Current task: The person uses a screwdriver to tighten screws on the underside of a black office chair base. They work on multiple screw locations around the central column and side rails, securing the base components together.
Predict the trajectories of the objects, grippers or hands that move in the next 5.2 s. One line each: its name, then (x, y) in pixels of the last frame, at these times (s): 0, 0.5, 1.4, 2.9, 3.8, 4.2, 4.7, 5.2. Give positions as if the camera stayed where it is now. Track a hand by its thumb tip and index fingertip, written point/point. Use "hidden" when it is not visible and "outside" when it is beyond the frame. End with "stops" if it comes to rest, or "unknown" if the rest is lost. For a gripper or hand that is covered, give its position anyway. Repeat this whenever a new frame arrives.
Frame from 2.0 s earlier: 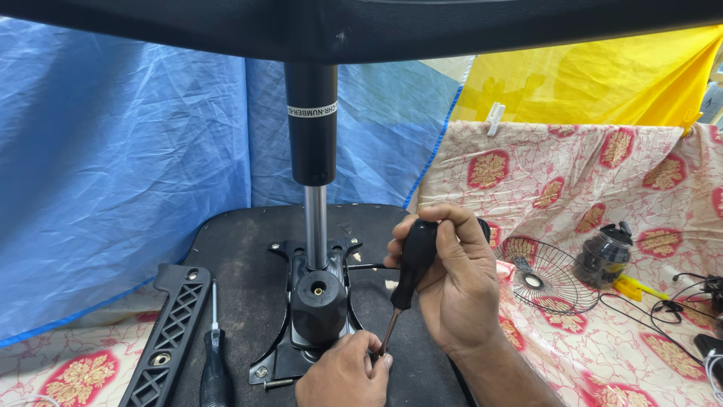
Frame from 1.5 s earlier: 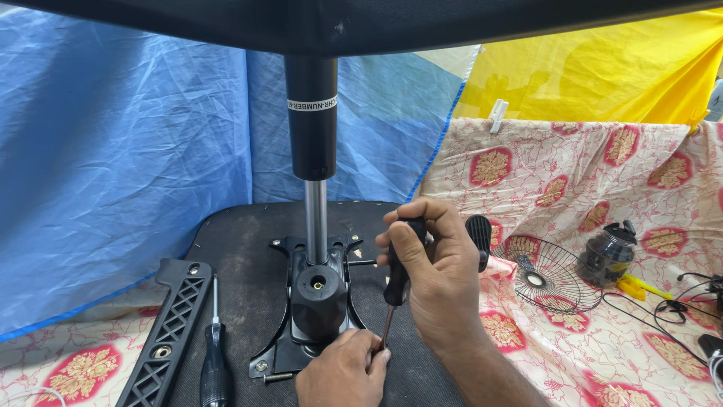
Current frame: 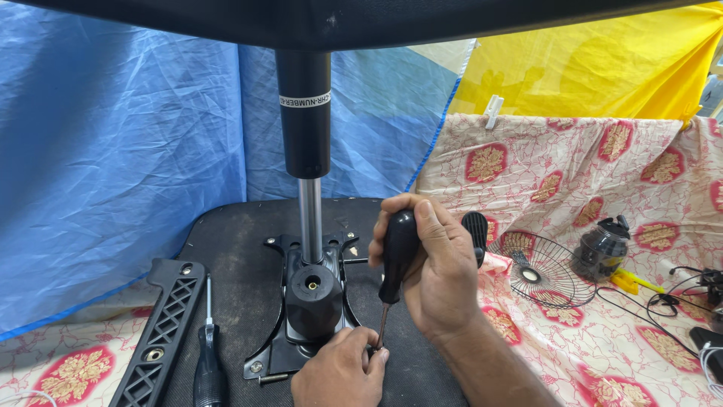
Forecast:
right hand: (426, 205)/(393, 209) (430, 209)/(395, 208) (420, 214)/(405, 207) (431, 205)/(392, 197) (415, 232)/(401, 216) (407, 211)/(378, 201) (398, 205)/(382, 193) (409, 210)/(398, 194)

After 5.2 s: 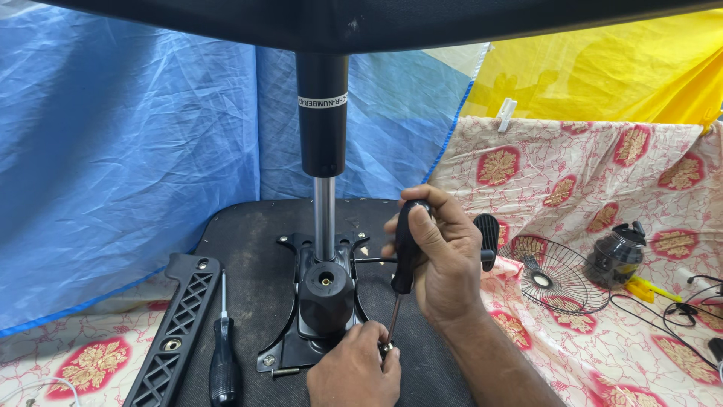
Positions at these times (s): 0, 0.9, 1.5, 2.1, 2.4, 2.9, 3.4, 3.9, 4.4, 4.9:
right hand: (421, 210)/(411, 194) (422, 211)/(408, 196) (427, 209)/(413, 191) (440, 213)/(422, 197) (425, 218)/(418, 204) (451, 211)/(429, 194) (446, 210)/(439, 200) (449, 213)/(426, 198) (410, 230)/(411, 208) (396, 233)/(415, 213)

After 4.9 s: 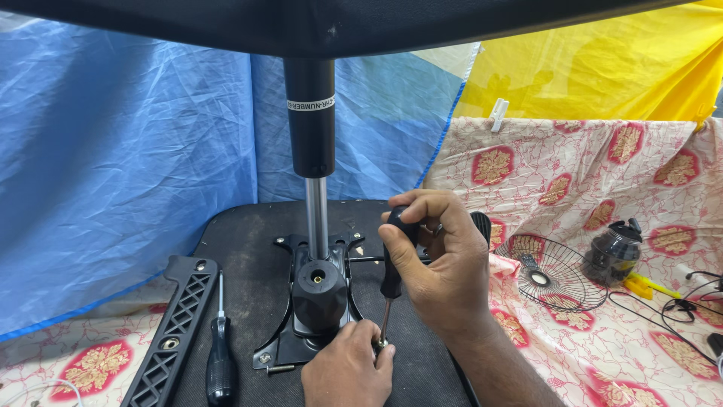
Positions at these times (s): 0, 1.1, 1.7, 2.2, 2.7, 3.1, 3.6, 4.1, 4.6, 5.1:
right hand: (383, 231)/(401, 211) (423, 229)/(415, 210) (418, 231)/(417, 213) (407, 224)/(389, 207) (392, 232)/(417, 218) (418, 213)/(408, 195) (392, 230)/(399, 202) (415, 227)/(405, 204) (403, 252)/(413, 211) (408, 260)/(415, 226)

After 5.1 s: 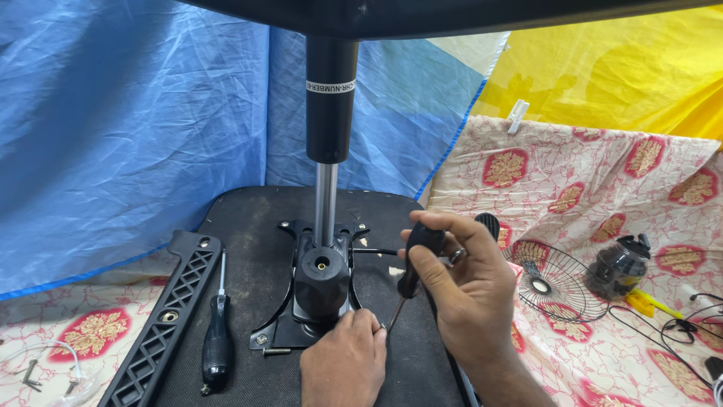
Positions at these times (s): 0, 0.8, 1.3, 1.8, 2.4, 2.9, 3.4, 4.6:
black-handled screwdriver with dark shaft: (411, 277) (446, 317) (469, 337) (440, 347) (377, 336) (257, 278) (230, 278) (214, 272)
black-handled screwdriver with silver shaft: (219, 322) (219, 322) (219, 322) (226, 327) (206, 330) (204, 314) (194, 300) (194, 300)
silver bolt with washer: (382, 329) (379, 326) (307, 344) (278, 397) stops
left hand: (382, 335)/(368, 338) (378, 327)/(371, 315) (311, 344)/(296, 338) (254, 367)/(241, 346) (222, 384)/(235, 366) (233, 352)/(252, 338) (228, 339)/(239, 334) (234, 344)/(242, 338)
right hand: (417, 253)/(426, 219) (440, 288)/(467, 245) (472, 298)/(511, 258) (428, 313)/(452, 265) (391, 286)/(407, 228) (261, 260)/(294, 198) (241, 247)/(248, 203) (236, 219)/(235, 194)

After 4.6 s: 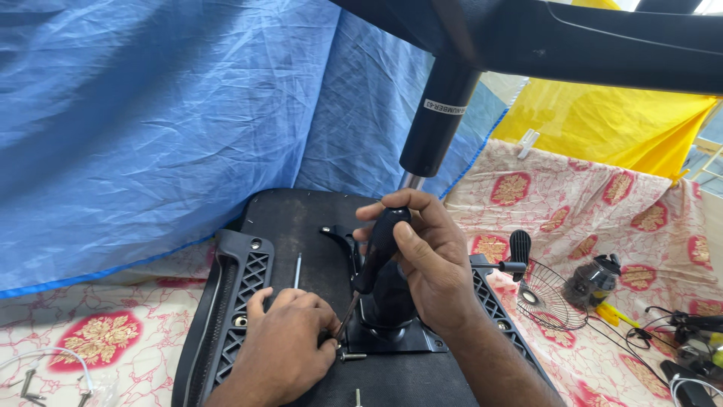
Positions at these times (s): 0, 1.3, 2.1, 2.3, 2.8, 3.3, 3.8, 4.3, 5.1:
left hand: (331, 346)/(333, 341) (331, 343)/(340, 341) (332, 350)/(346, 331) (328, 344)/(341, 345) (336, 345)/(341, 340) (340, 339)/(343, 340) (339, 339)/(345, 338) (354, 347)/(341, 346) (341, 346)/(340, 346)
right hand: (401, 225)/(387, 200) (404, 228)/(395, 216) (403, 209)/(380, 224) (416, 197)/(395, 209) (408, 185)/(385, 223) (378, 187)/(367, 207) (395, 191)/(377, 232) (379, 191)/(360, 211) (401, 177)/(375, 215)

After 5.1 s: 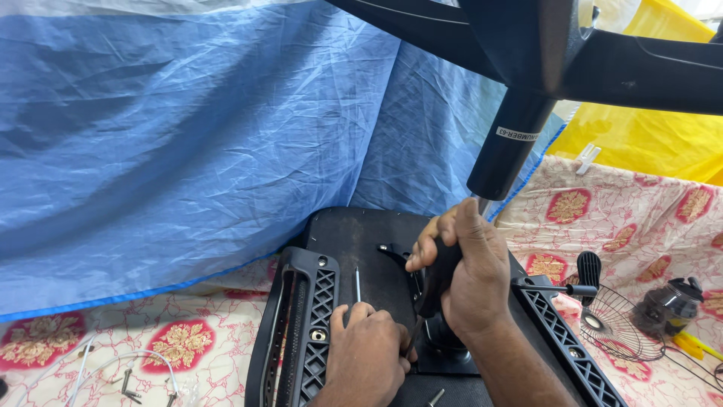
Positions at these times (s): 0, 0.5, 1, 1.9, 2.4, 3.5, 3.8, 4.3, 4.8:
black-handled screwdriver with dark shaft: (432, 296) (431, 296) (438, 296) (444, 296) (463, 310) (453, 284) (458, 284) (464, 292) (466, 293)
left hand: (403, 362)/(403, 361) (397, 363)/(402, 362) (404, 367)/(400, 362) (396, 375)/(403, 352) (399, 370)/(407, 362) (394, 373)/(400, 355) (397, 373)/(386, 352) (411, 375)/(397, 355) (390, 366)/(404, 356)
right hand: (478, 201)/(448, 237) (461, 212)/(435, 239) (466, 215)/(430, 220) (482, 211)/(450, 222) (496, 222)/(478, 255) (466, 228)/(448, 226) (470, 227)/(446, 218) (449, 256)/(452, 234) (467, 246)/(474, 224)

